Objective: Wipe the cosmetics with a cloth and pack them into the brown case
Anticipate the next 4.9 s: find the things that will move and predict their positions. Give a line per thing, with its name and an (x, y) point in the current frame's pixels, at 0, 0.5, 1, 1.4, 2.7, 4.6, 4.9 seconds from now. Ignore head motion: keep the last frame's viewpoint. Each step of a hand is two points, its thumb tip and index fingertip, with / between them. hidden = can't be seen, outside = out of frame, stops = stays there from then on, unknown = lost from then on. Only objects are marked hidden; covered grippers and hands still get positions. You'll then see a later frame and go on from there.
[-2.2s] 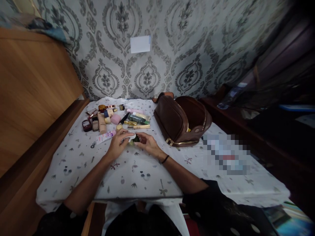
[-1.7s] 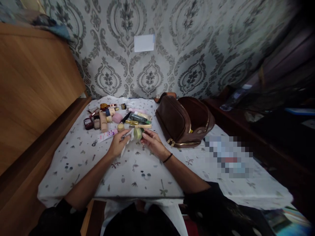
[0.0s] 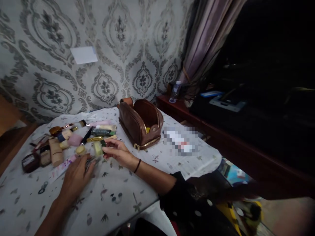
small green cosmetic jar: (99, 148) (149, 101) (144, 106) hidden hidden hidden hidden
left hand: (94, 162)/(92, 159) (130, 139)/(134, 127) (141, 132)/(149, 125) (137, 136)/(145, 131) (138, 136)/(145, 133) (139, 134)/(146, 131) (139, 134)/(146, 130)
right hand: (103, 149)/(103, 143) (154, 100)/(151, 102) (144, 109)/(145, 103) (143, 127)/(143, 126) (149, 127)/(151, 131) (152, 125)/(151, 128) (149, 132)/(145, 128)

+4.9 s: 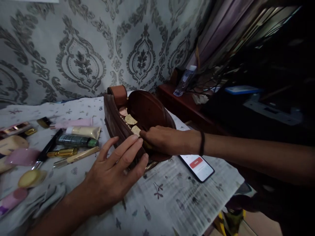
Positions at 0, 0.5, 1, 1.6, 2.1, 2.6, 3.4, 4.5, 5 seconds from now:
white wiping cloth: (39, 203) (39, 203) (39, 203) (39, 203) (39, 203) (39, 203) (39, 203) (36, 211) (37, 223)
round pink compact: (19, 128) (19, 128) (19, 128) (19, 128) (19, 128) (21, 139) (63, 201) (66, 204) (65, 204)
left hand: (134, 165)/(147, 158) (133, 165)/(146, 157) (100, 187)/(120, 172) (57, 226)/(67, 201) outside/(0, 138) (28, 126)/(17, 117) outside/(10, 195) outside/(33, 205) outside/(36, 217)
right hand: (149, 149)/(142, 140) (146, 146)/(149, 149) unknown

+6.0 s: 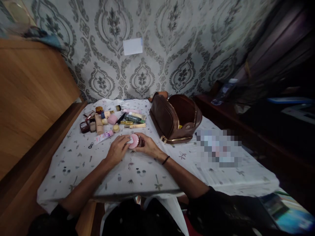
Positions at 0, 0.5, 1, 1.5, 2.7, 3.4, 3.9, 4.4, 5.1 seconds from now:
white wiping cloth: (129, 140) (132, 140) (128, 137) (124, 143) (134, 141) (121, 143) (129, 139) (128, 138) (130, 153)
left hand: (128, 143)/(131, 142) (133, 144)/(137, 143) (127, 137)/(131, 136) (125, 143)/(128, 142) (133, 143)/(139, 142) (118, 145)/(125, 147) (128, 140)/(133, 136) (125, 139)/(130, 136) (130, 156)/(133, 154)

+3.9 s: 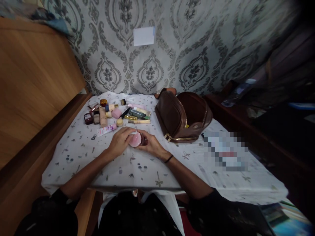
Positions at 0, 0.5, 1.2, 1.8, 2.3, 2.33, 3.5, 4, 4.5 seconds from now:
white wiping cloth: (133, 133) (132, 132) (134, 147) (134, 133) (136, 144) (136, 144) (134, 138) (127, 133) (135, 132)
left hand: (131, 134)/(137, 131) (129, 134)/(134, 131) (133, 150)/(136, 148) (131, 136)/(136, 133) (131, 146)/(139, 148) (131, 146)/(138, 149) (132, 141)/(137, 139) (127, 133)/(131, 129) (130, 136)/(138, 132)
right hand: (135, 148)/(135, 131) (135, 147)/(136, 130) (136, 146)/(137, 129) (136, 147)/(136, 131) (135, 147)/(135, 131) (136, 147)/(135, 131) (134, 147)/(134, 131) (138, 140)/(138, 134) (136, 145)/(137, 132)

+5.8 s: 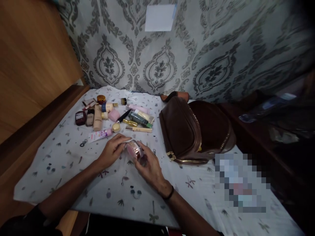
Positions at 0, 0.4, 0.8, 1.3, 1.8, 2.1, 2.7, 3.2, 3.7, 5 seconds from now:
white wiping cloth: (127, 142) (133, 147) (128, 145) (133, 148) (132, 147) (133, 146) (135, 149) (134, 148) (134, 151) (130, 148)
round pink compact: (134, 150) (140, 152) (136, 150) (140, 152) (141, 150) (140, 150) (144, 149) (140, 153) (145, 154) (143, 148)
left hand: (126, 143)/(132, 139) (126, 153)/(137, 146) (126, 148)/(133, 140) (125, 152)/(136, 145) (127, 151)/(136, 142) (124, 152)/(137, 145) (130, 153)/(138, 148) (127, 153)/(139, 148) (130, 155)/(137, 151) (128, 152)/(134, 147)
right hand: (135, 157)/(135, 142) (135, 154)/(135, 145) (136, 152)/(138, 146) (134, 152)/(135, 146) (137, 153)/(139, 147) (137, 155)/(140, 147) (140, 153)/(141, 144) (136, 154)/(137, 147) (142, 153)/(143, 145) (144, 148)/(142, 141)

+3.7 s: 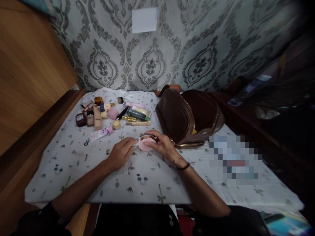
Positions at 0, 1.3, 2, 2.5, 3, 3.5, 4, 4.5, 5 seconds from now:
round pink compact: (147, 143) (145, 138) (145, 135) (144, 136) (148, 136) (144, 140) (139, 145) (142, 137) (140, 140)
left hand: (133, 146)/(140, 142) (132, 143)/(136, 138) (131, 145)/(139, 138) (138, 151)/(145, 147) (134, 148)/(140, 148) (131, 146)/(140, 143) (129, 144)/(137, 133) (131, 144)/(136, 135) (132, 143)/(137, 133)
right hand: (144, 143)/(144, 135) (145, 137)/(143, 133) (145, 136)/(143, 132) (146, 132)/(141, 136) (154, 128)/(144, 134) (148, 132)/(144, 135) (144, 138)/(139, 138) (147, 137)/(143, 131) (138, 148)/(140, 133)

